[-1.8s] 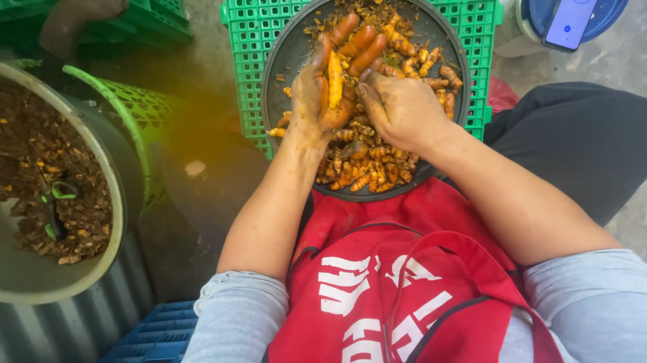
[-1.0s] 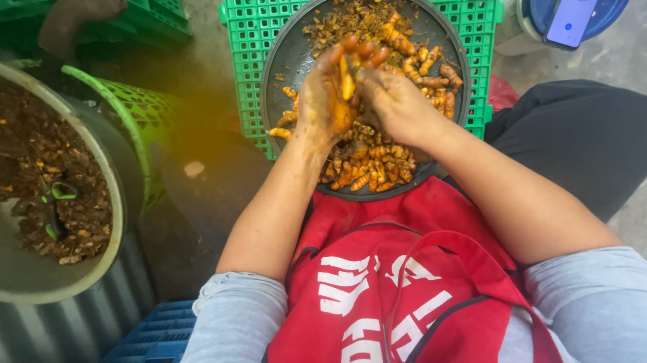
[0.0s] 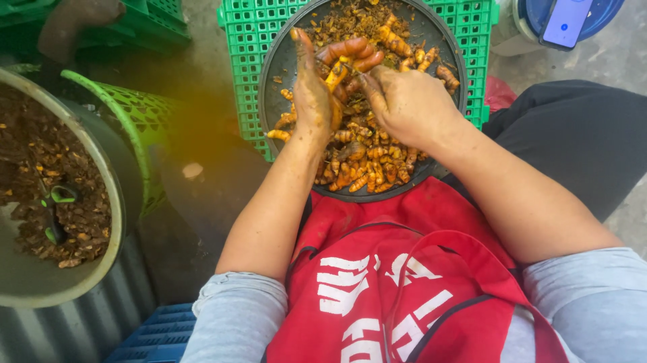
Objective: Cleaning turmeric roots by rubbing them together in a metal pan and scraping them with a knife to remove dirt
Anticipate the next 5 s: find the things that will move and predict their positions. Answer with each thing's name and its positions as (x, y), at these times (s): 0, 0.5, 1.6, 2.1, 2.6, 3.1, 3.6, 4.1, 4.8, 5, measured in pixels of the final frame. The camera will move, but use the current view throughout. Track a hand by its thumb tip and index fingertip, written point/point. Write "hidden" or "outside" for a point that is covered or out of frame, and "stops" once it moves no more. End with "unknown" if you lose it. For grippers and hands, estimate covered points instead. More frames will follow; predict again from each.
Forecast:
small knife: (360, 75) (356, 86) (362, 91) (374, 82) (372, 84) (372, 91) (369, 73) (350, 88) (349, 91) (356, 72)
left hand: (296, 35)/(359, 47) (303, 42)/(359, 56) (300, 43)/(366, 55) (307, 43)/(370, 55) (305, 36)/(375, 61) (342, 53)/(377, 83) (288, 40)/(362, 45) (294, 47)/(349, 52) (294, 48)/(341, 60) (287, 44)/(342, 55)
right hand: (362, 81)/(377, 91) (358, 100)/(373, 95) (358, 100)/(374, 98) (374, 90)/(394, 86) (370, 93)/(386, 83) (371, 102)/(393, 102) (368, 84)/(383, 84) (353, 98)/(363, 99) (349, 106)/(363, 106) (357, 85)/(364, 90)

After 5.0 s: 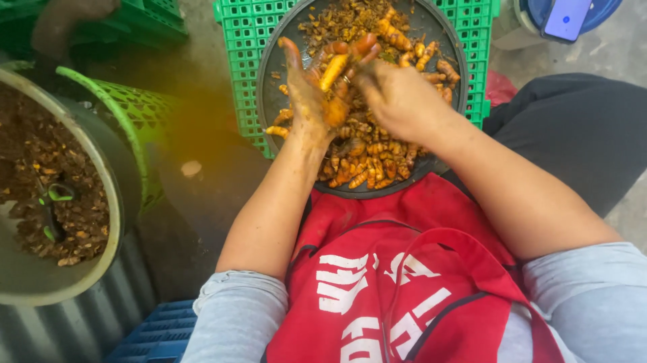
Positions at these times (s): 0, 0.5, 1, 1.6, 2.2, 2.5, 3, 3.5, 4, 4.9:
small knife: (357, 69) (351, 86) (364, 65) (366, 61) (355, 89) (349, 101) (353, 98) (341, 106) (352, 90) (347, 103)
left hand: (287, 41)/(343, 52) (293, 47)/(342, 57) (300, 43)/(350, 52) (296, 43)/(346, 53) (294, 43)/(341, 51) (284, 38)/(343, 51) (277, 35)/(361, 51) (266, 48)/(350, 51) (265, 45)/(351, 50) (275, 38)/(355, 42)
right hand: (358, 82)/(365, 87) (347, 95)/(359, 98) (360, 72)/(353, 55) (361, 74)/(364, 67) (352, 95)/(358, 93) (353, 114)/(360, 104) (359, 114)/(357, 106) (346, 122)/(359, 117) (354, 103)/(361, 96) (352, 119)/(361, 109)

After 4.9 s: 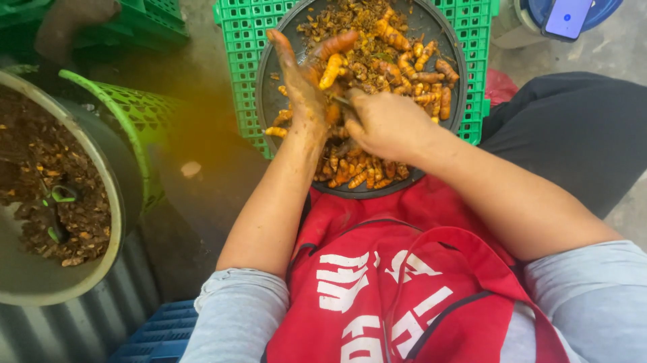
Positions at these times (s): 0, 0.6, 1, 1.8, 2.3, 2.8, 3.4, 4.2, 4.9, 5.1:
small knife: (344, 103) (345, 92) (363, 81) (366, 106) (363, 115) (374, 70) (393, 63) (420, 37) (417, 33) (389, 52)
short knobby turmeric root: (331, 72) (333, 69) (334, 71) (347, 76) (349, 78) (355, 91) (377, 81) hidden hidden hidden
long thick turmeric root: hidden hidden hidden hidden hidden hidden hidden hidden (356, 49) (338, 61)
left hand: (270, 39)/(350, 41) (277, 40)/(357, 40) (275, 36)/(358, 42) (354, 70)/(330, 4) (342, 74)/(338, 5) (323, 29)/(362, 35) (359, 66)/(361, 75) (362, 81)/(377, 49) (358, 39)/(364, 41) (333, 29)/(351, 29)
right hand: (348, 118)/(358, 108) (351, 110)/(362, 105) (367, 95)/(372, 99) (369, 120)/(384, 121) (369, 129)/(382, 133) (361, 101)/(373, 78) (391, 102)/(407, 82) (408, 53)/(425, 38) (409, 50)/(421, 46) (384, 64)/(388, 55)

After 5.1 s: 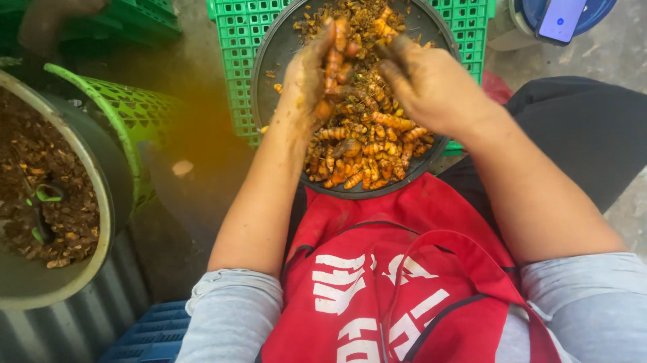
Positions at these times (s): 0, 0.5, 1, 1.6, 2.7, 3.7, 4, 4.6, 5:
small knife: (387, 52) (371, 47) (338, 94) (359, 70) (358, 53) (340, 91) (349, 80) (349, 84) (340, 97)
long thick turmeric root: (336, 61) (344, 63) (338, 61) (342, 68) (341, 69) (332, 69) (334, 74) (332, 65) (333, 65)
left hand: (331, 28)/(349, 28) (334, 27)/(355, 19) (338, 29)/(354, 33) (343, 33)/(360, 38) (342, 34)/(356, 34) (337, 31)/(351, 40) (339, 34)/(354, 39) (324, 28)/(342, 32) (329, 27)/(350, 36)
right hand: (382, 64)/(386, 55) (371, 60)/(386, 58) (348, 98)/(362, 93) (355, 77)/(372, 74) (357, 76)/(372, 75) (343, 94)/(356, 90) (352, 88)/(364, 81) (352, 97)/(352, 85) (347, 101)/(358, 97)

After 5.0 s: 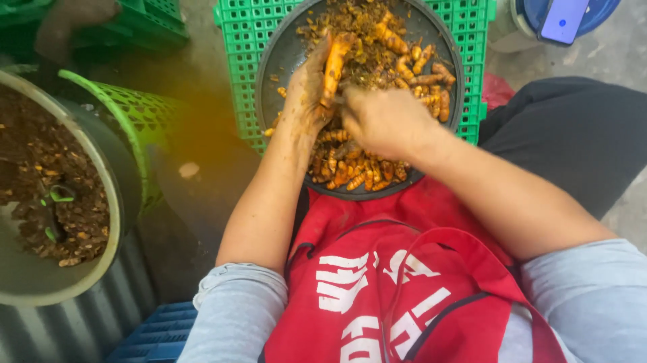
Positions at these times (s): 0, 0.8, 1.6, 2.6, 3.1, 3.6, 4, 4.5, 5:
small knife: (341, 100) (331, 117) (362, 58) (359, 49) (335, 107) (345, 93) (343, 92) (357, 49) (364, 50)
left hand: (329, 33)/(350, 41) (316, 28)/(333, 46) (342, 35)/(354, 34) (337, 34)/(352, 47) (321, 30)/(346, 34) (325, 33)/(350, 36) (325, 33)/(349, 37) (333, 34)/(355, 39) (331, 32)/(359, 39)
right hand: (348, 104)/(358, 100) (341, 128)/(352, 116) (357, 74)/(374, 74) (358, 70)/(371, 65) (337, 110)/(345, 98) (344, 99)/(357, 93) (343, 99)/(355, 92) (357, 74)/(369, 72) (366, 66)/(382, 64)

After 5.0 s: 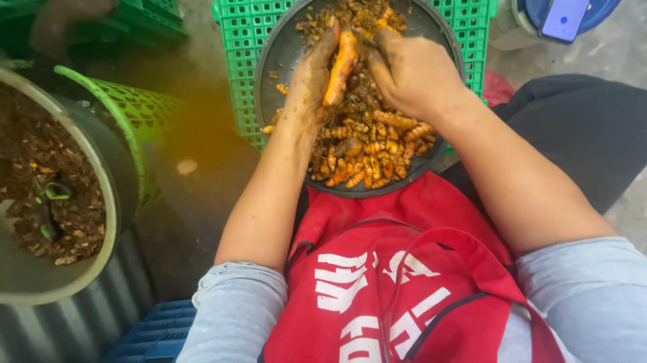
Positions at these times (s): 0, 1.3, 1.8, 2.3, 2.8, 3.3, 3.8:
small knife: (367, 42) (347, 88) (364, 48) (358, 63) (343, 77) (360, 59) (348, 57)
left hand: (333, 23)/(362, 30) (329, 23)/(344, 26) (328, 20)/(355, 25) (329, 22)/(356, 29) (324, 25)/(346, 30) (321, 23)/(346, 20) (320, 22)/(351, 26)
right hand: (369, 59)/(385, 56) (343, 95)/(359, 95) (361, 62)/(374, 61) (355, 76)/(369, 72) (350, 86)/(363, 80) (360, 77)/(374, 71) (354, 73)/(369, 67)

